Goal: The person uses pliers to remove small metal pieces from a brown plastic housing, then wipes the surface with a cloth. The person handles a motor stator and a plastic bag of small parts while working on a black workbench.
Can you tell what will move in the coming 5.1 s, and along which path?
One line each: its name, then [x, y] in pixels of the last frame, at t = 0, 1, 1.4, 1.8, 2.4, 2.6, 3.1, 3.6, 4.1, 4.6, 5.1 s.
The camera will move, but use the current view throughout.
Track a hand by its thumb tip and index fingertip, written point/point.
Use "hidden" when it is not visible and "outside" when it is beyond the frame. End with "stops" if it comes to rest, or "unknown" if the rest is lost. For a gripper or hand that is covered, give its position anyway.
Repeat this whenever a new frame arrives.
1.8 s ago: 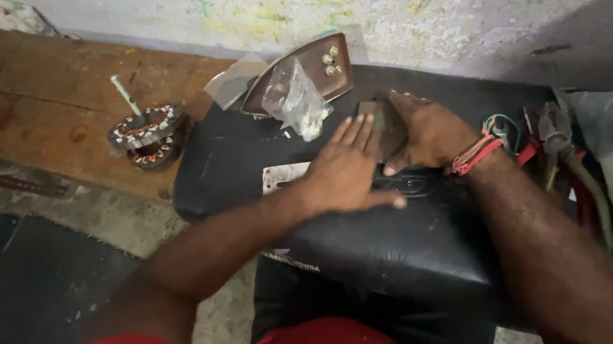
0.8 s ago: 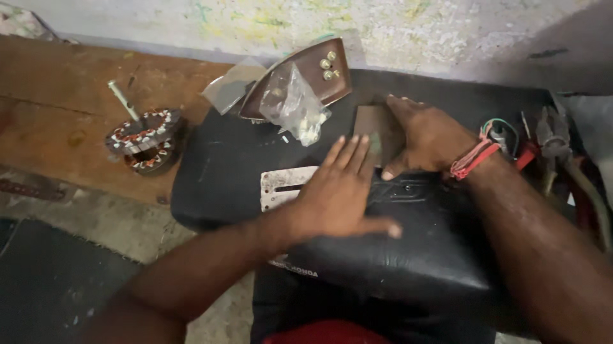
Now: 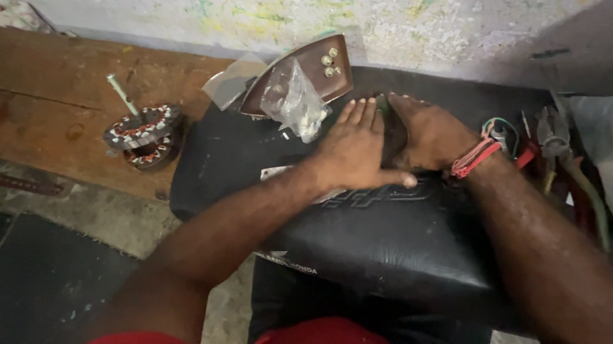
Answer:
small green-backed sandpaper piece: [381, 102] [383, 104] [417, 88] [408, 93] [413, 107] [422, 110] hidden hidden hidden [456, 130] [456, 137]
left hand: [409, 186]/[371, 108] [373, 103]/[375, 94] [403, 93]/[406, 85] [397, 97]/[399, 83] [371, 141]/[374, 93] [365, 165]/[373, 95] [362, 167]/[360, 116] [361, 167]/[359, 119] stops
right hand: [395, 167]/[392, 89] [403, 116]/[410, 69] [408, 103]/[414, 81] [414, 101]/[417, 94] [408, 125]/[406, 116] [415, 120]/[420, 103] [418, 119]/[434, 108] [424, 122]/[446, 107] [417, 120]/[440, 103] [453, 133]/[478, 132] [447, 135]/[468, 137]

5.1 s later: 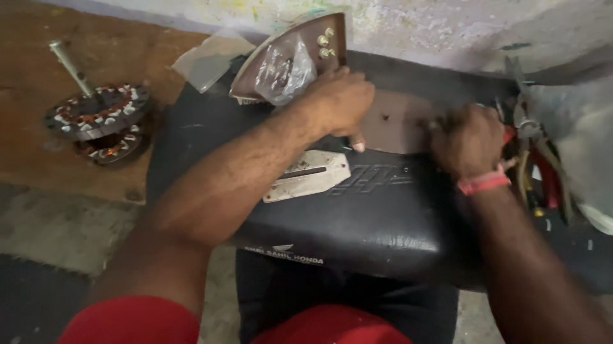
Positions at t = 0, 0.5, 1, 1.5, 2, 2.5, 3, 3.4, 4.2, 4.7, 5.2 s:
small green-backed sandpaper piece: [436, 123] [434, 123] [443, 127] [439, 123] [438, 121] [440, 120] [443, 121] [446, 115] hidden hidden [447, 87]
left hand: [358, 152]/[352, 108] [357, 151]/[353, 106] [358, 150]/[350, 108] [359, 151]/[347, 110] [361, 150]/[353, 102] [362, 149]/[354, 100] [364, 146]/[353, 102] [366, 144]/[356, 96] stops
right hand: [428, 122]/[446, 123] [429, 124]/[441, 124] [435, 127]/[449, 127] [431, 124]/[446, 124] [433, 122]/[445, 120] [435, 122]/[447, 120] [440, 122]/[452, 119] [440, 114]/[450, 109] [435, 96]/[446, 90] [435, 92]/[446, 90] [441, 89]/[451, 82]

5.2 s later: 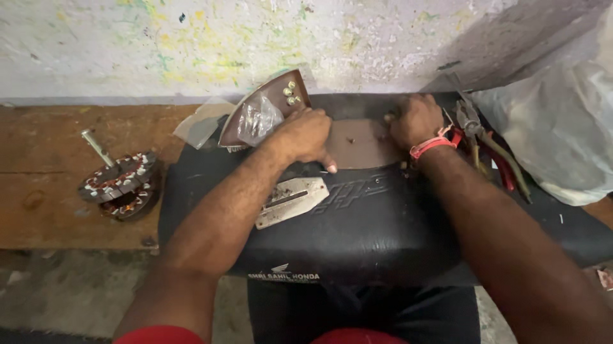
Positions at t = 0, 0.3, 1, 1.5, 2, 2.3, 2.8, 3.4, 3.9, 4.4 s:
small green-backed sandpaper piece: [393, 115] [405, 141] hidden hidden hidden [396, 141] [396, 142] hidden hidden hidden
right hand: [388, 117]/[395, 111] [403, 141]/[414, 138] [405, 124]/[415, 120] [395, 121]/[406, 114] [386, 122]/[394, 119] [393, 141]/[401, 139] [392, 143]/[400, 140] [390, 133]/[396, 127] [391, 134]/[397, 128] [393, 138]/[399, 132]

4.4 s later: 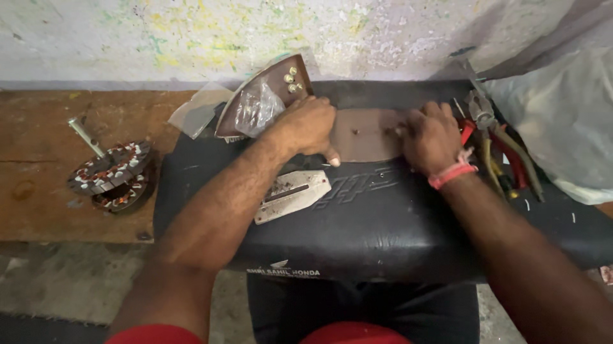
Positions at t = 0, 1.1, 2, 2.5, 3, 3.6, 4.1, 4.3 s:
small green-backed sandpaper piece: hidden hidden [409, 138] [450, 77] [446, 71] [384, 123] [361, 108] [360, 109]
left hand: [335, 167]/[321, 127] [335, 168]/[318, 130] [335, 167]/[320, 127] [347, 131]/[336, 93] [347, 83]/[347, 65] [373, 148]/[388, 116] [360, 101]/[357, 103] [359, 101]/[357, 102]
right hand: [402, 128]/[409, 122] [404, 119]/[414, 111] [405, 139]/[410, 131] [452, 70]/[454, 83] [462, 58]/[457, 69] [390, 110]/[389, 89] [463, 59]/[401, 80] [475, 60]/[413, 78]

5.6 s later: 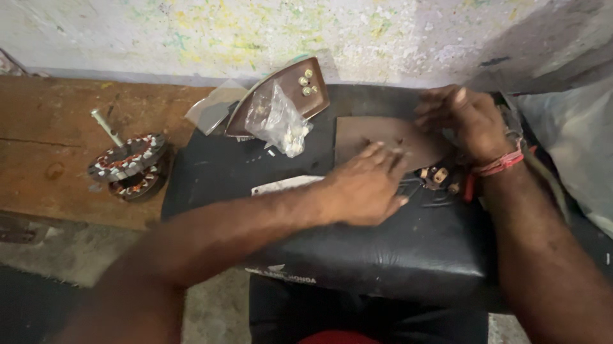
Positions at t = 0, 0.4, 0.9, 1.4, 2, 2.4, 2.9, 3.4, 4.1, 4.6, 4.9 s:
small green-backed sandpaper piece: [397, 150] [377, 157] [376, 156] [374, 160] [380, 160] [371, 161] [367, 156] [391, 155] [354, 132] [350, 124] [350, 130]
left hand: [406, 201]/[402, 156] [400, 213]/[386, 165] [389, 210]/[381, 164] [378, 211]/[373, 164] [397, 217]/[385, 166] [380, 213]/[370, 166] [388, 210]/[372, 162] [403, 201]/[394, 157] [373, 173]/[359, 136] [380, 174]/[359, 120] [379, 196]/[361, 138]
right hand: [460, 91]/[426, 98] [454, 96]/[424, 100] [447, 100]/[420, 104] [446, 97]/[417, 103] [445, 101]/[418, 106] [442, 106]/[416, 111] [442, 104]/[416, 111] [445, 101]/[417, 108] [440, 101]/[412, 108] [437, 104]/[411, 111] [437, 104]/[411, 112]

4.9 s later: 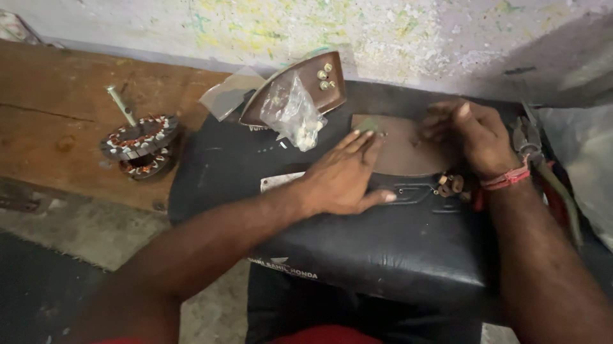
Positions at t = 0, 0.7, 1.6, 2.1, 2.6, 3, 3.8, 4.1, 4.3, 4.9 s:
small green-backed sandpaper piece: [369, 127] [366, 132] [361, 148] [367, 158] [383, 150] [430, 121] [465, 124] [457, 128] [466, 142] [454, 145]
left hand: [392, 197]/[379, 136] [399, 190]/[376, 131] [394, 205]/[374, 146] [380, 200]/[374, 156] [376, 159]/[383, 147] [416, 127]/[423, 92] [382, 152]/[388, 98] [381, 151]/[385, 100] [382, 150]/[387, 100] [378, 155]/[387, 105]
right hand: [462, 107]/[433, 114] [457, 112]/[431, 116] [456, 110]/[431, 113] [458, 108]/[432, 110] [440, 126]/[435, 109] [442, 129]/[448, 122] [479, 133]/[476, 128] [463, 141]/[470, 132] [460, 151]/[470, 120] [436, 152]/[445, 150]

